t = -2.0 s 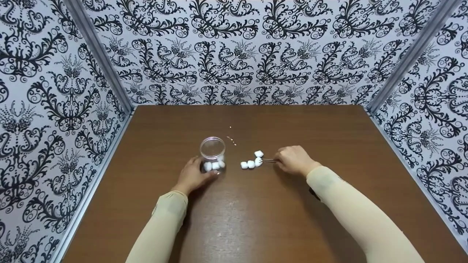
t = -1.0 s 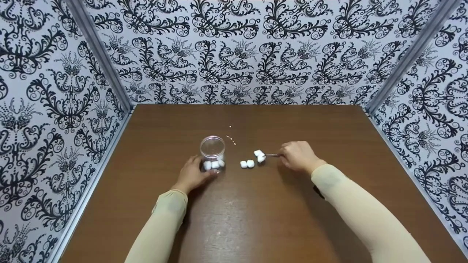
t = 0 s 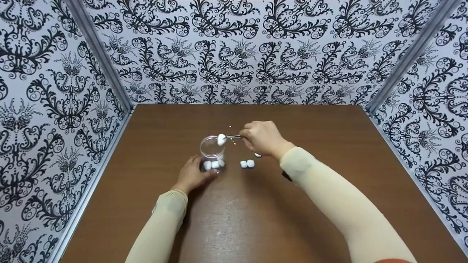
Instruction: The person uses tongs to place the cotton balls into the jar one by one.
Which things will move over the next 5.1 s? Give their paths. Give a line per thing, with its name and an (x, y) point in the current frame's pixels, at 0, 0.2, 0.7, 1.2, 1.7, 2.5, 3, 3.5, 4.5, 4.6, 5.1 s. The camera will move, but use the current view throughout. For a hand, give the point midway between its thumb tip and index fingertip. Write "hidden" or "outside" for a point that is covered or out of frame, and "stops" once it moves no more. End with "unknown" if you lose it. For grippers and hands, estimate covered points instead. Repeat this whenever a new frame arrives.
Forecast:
small metal tongs: (233, 137) (229, 139) (228, 143) (242, 141) (266, 153) (262, 161) (260, 162) (264, 160) (260, 144) (257, 142) (244, 138)
white cotton ball: (251, 164) (251, 164) (251, 164) (251, 164) (251, 164) (251, 164) (250, 164) (253, 162) (249, 147) (246, 144) (233, 140)
right hand: (245, 139) (240, 142) (239, 145) (254, 144) (276, 156) (272, 165) (270, 166) (273, 163) (271, 147) (268, 145) (256, 140)

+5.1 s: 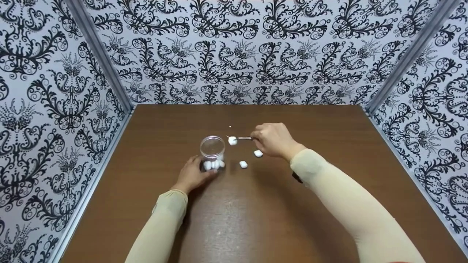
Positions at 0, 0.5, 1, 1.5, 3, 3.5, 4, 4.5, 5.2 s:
small metal tongs: (244, 138) (230, 140) (229, 143) (230, 143) (275, 150) (270, 151) (269, 152) (270, 151) (262, 143)
white cotton ball: (233, 140) (218, 143) (217, 146) hidden hidden hidden hidden hidden hidden
white cotton ball: (258, 153) (258, 153) (258, 153) (258, 153) (258, 153) (258, 153) (259, 153) (259, 153) (250, 144)
right hand: (255, 140) (241, 142) (239, 145) (242, 145) (285, 153) (282, 154) (279, 155) (280, 154) (273, 146)

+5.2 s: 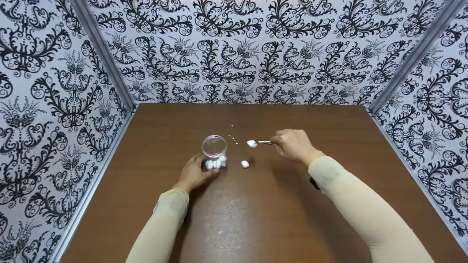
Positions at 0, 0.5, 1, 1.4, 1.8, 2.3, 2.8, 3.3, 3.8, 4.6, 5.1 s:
small metal tongs: (264, 142) (239, 136) (230, 142) (232, 140) (256, 145) (261, 159) (257, 162) (257, 162) (257, 162) (267, 153) (255, 137)
white cotton ball: (252, 143) (226, 137) (218, 145) hidden hidden hidden hidden hidden hidden hidden hidden
white cotton ball: (245, 164) (245, 164) (245, 164) (245, 164) (245, 164) (245, 164) (245, 164) (246, 164) (245, 163) (255, 154) (242, 138)
right hand: (275, 146) (250, 138) (240, 143) (244, 142) (265, 148) (271, 161) (269, 165) (269, 166) (268, 165) (278, 156) (266, 141)

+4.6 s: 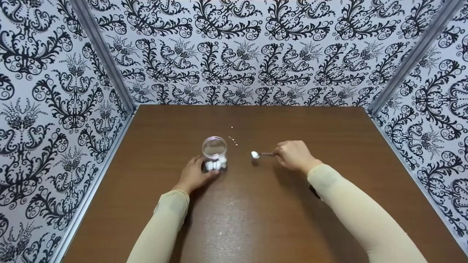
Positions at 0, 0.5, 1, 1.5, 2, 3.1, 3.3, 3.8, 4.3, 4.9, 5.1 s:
small metal tongs: (267, 154) (255, 138) (234, 140) (231, 143) (241, 141) (272, 162) (272, 164) (269, 165) stops
white cotton ball: (255, 155) (242, 139) (221, 142) hidden hidden hidden hidden hidden hidden hidden hidden
right hand: (278, 157) (266, 142) (245, 143) (242, 146) (251, 144) (282, 168) (281, 170) (278, 172) stops

